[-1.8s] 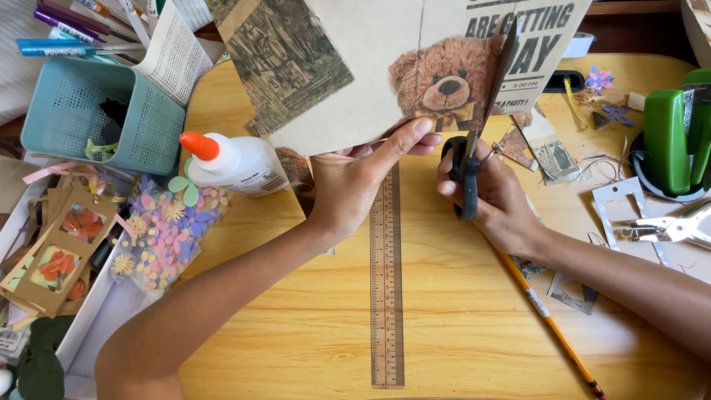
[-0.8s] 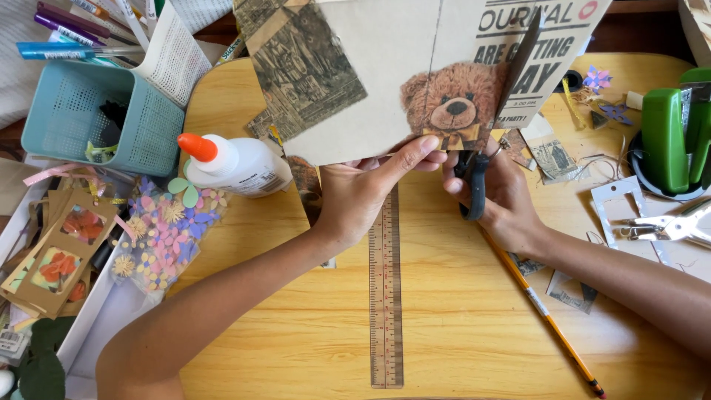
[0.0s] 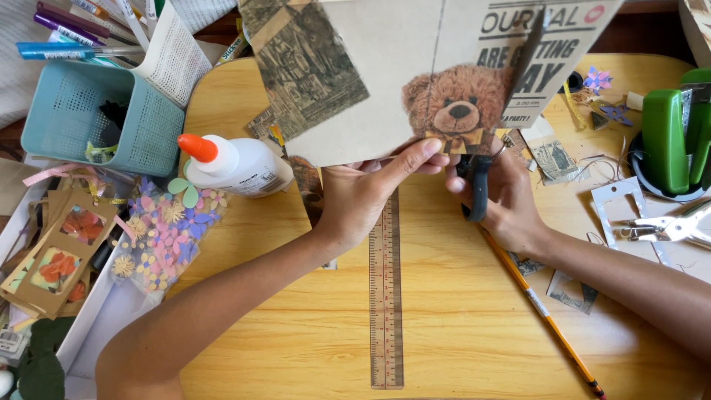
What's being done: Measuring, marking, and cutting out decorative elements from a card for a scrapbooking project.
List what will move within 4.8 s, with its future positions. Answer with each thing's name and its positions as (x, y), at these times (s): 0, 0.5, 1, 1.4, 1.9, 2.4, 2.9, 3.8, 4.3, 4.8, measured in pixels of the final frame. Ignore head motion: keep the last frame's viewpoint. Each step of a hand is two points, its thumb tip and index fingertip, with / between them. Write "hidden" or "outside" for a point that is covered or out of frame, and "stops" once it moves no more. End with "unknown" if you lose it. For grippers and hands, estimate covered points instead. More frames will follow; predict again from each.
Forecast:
teddy bear printed card: (409, 76) (416, 80) (414, 79) (420, 82) (425, 88) (426, 85) (395, 47) (431, 53) (437, 63) (440, 67)
black-handled scissors: (489, 142) (497, 138) (495, 137) (503, 139) (506, 137) (506, 132) (543, 171) (545, 187) (535, 189) (530, 187)
left hand: (431, 150)/(434, 142) (436, 157)/(441, 151) (432, 153)/(436, 146) (435, 159)/(441, 154) (439, 164)/(442, 160) (438, 162)/(441, 153) (399, 115)/(365, 152) (378, 81)/(346, 13) (389, 100)/(364, 29) (394, 106)/(371, 42)
right hand: (450, 181)/(455, 158) (455, 181)/(459, 150) (455, 177)/(455, 153) (460, 179)/(464, 142) (463, 178)/(469, 147) (464, 172)/(469, 137) (545, 229)/(499, 216) (551, 251)/(508, 223) (527, 246)/(501, 215) (523, 245)/(500, 218)

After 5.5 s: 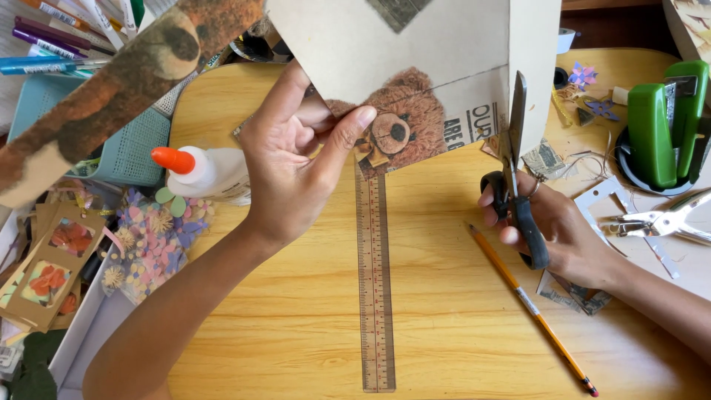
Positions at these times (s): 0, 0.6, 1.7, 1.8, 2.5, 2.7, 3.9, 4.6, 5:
teddy bear printed card: (411, 67) (408, 68) (422, 78) (421, 78) (423, 79) (423, 79) (451, 71) (471, 75) (510, 99)
black-handled scissors: (512, 180) (511, 174) (516, 169) (516, 169) (517, 167) (517, 167) (471, 253) (485, 250) (481, 240)
left hand: (371, 112)/(351, 67) (371, 111)/(350, 65) (383, 126)/(372, 77) (383, 126)/(372, 78) (384, 126)/(371, 75) (386, 126)/(375, 81) (363, 128)/(322, 49) (394, 153)/(377, 73) (427, 192)/(420, 107)
right hand: (500, 235)/(484, 206) (497, 229)/(488, 213) (497, 225)/(490, 207) (496, 225)/(491, 207) (494, 220)/(496, 213) (493, 220)/(495, 213) (496, 315)/(454, 297) (507, 306)/(462, 283) (477, 294)/(447, 250)

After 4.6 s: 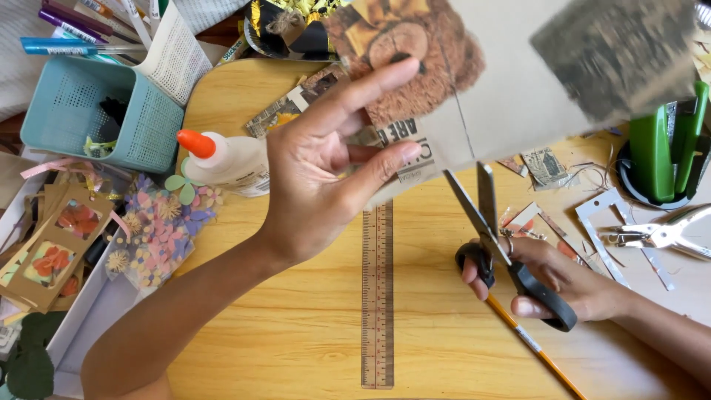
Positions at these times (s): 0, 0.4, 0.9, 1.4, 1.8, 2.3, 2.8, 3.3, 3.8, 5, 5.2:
teddy bear printed card: (500, 78) (536, 102) (551, 106) (553, 113) (558, 123) (561, 130) (560, 130) (558, 123) (558, 121) (559, 119) (554, 126)
black-handled scissors: (497, 250) (491, 242) (491, 250) (491, 247) (490, 246) (495, 248) (494, 246) (493, 244) stops
left hand: (418, 149)/(410, 71) (448, 188)/(450, 105) (447, 178)/(449, 122) (452, 193)/(454, 130) (458, 204)/(458, 143) (458, 205)/(462, 148) (459, 205)/(459, 149) (457, 204)/(460, 149) (457, 204)/(459, 151) (455, 200)/(452, 155) (440, 179)/(443, 146)
right hand: (519, 304)/(471, 283) (486, 294)/(456, 252) (490, 306)/(455, 267) (483, 301)/(455, 266) (480, 301)/(453, 264) (490, 305)/(456, 260) (486, 301)/(458, 259) (480, 295)/(458, 264) (473, 292)/(461, 268) (468, 279)/(467, 272) (468, 285)/(462, 268)

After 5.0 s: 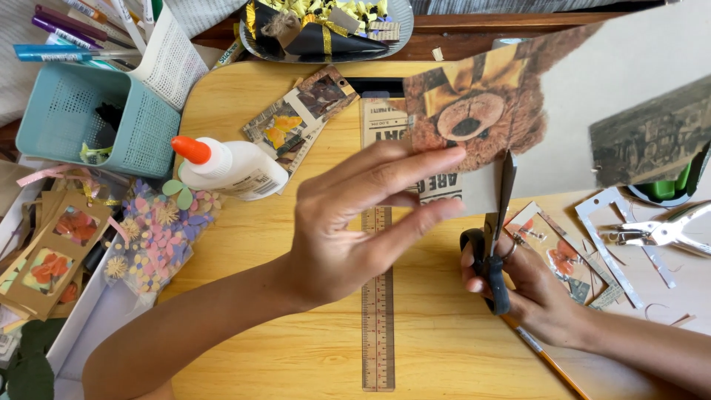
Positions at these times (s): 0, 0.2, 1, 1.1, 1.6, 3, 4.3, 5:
teddy bear printed card: (555, 120) (550, 127) (558, 158) (557, 158) (557, 157) (564, 181) (556, 193) (537, 192)
black-handled scissors: (494, 236) (492, 239) (498, 242) (497, 242) (500, 238) (514, 234) (520, 229) (519, 226)
left hand: (452, 203)/(448, 158) (437, 182)/(439, 150) (449, 195)/(455, 164) (448, 195)/(454, 164) (448, 197)/(454, 164) (462, 216)/(474, 186) (468, 227)/(481, 199) (469, 225)/(482, 198)
right hand: (468, 280)/(467, 273) (468, 286)/(462, 269) (474, 289)/(465, 268) (474, 288)/(465, 269) (472, 285)/(465, 267) (480, 284)/(475, 270) (487, 280)/(475, 251) (488, 276)/(474, 245)

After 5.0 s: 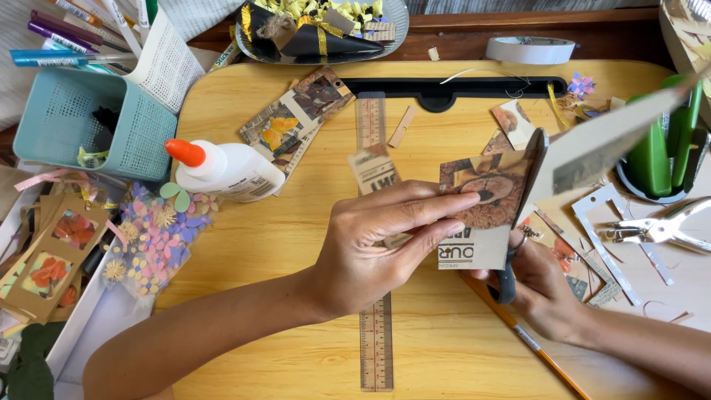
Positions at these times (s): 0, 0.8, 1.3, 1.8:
teddy bear printed card: (528, 191) (412, 132) (376, 92) (437, 157)
black-handled scissors: (514, 226) (551, 141) (514, 139) (517, 178)
left hand: (461, 225)/(474, 198) (403, 144)/(373, 70) (366, 107)/(327, 47) (414, 201)/(430, 191)
right hand: (484, 275)/(470, 245) (528, 192)/(501, 188) (503, 198)/(479, 181) (528, 192)/(529, 172)

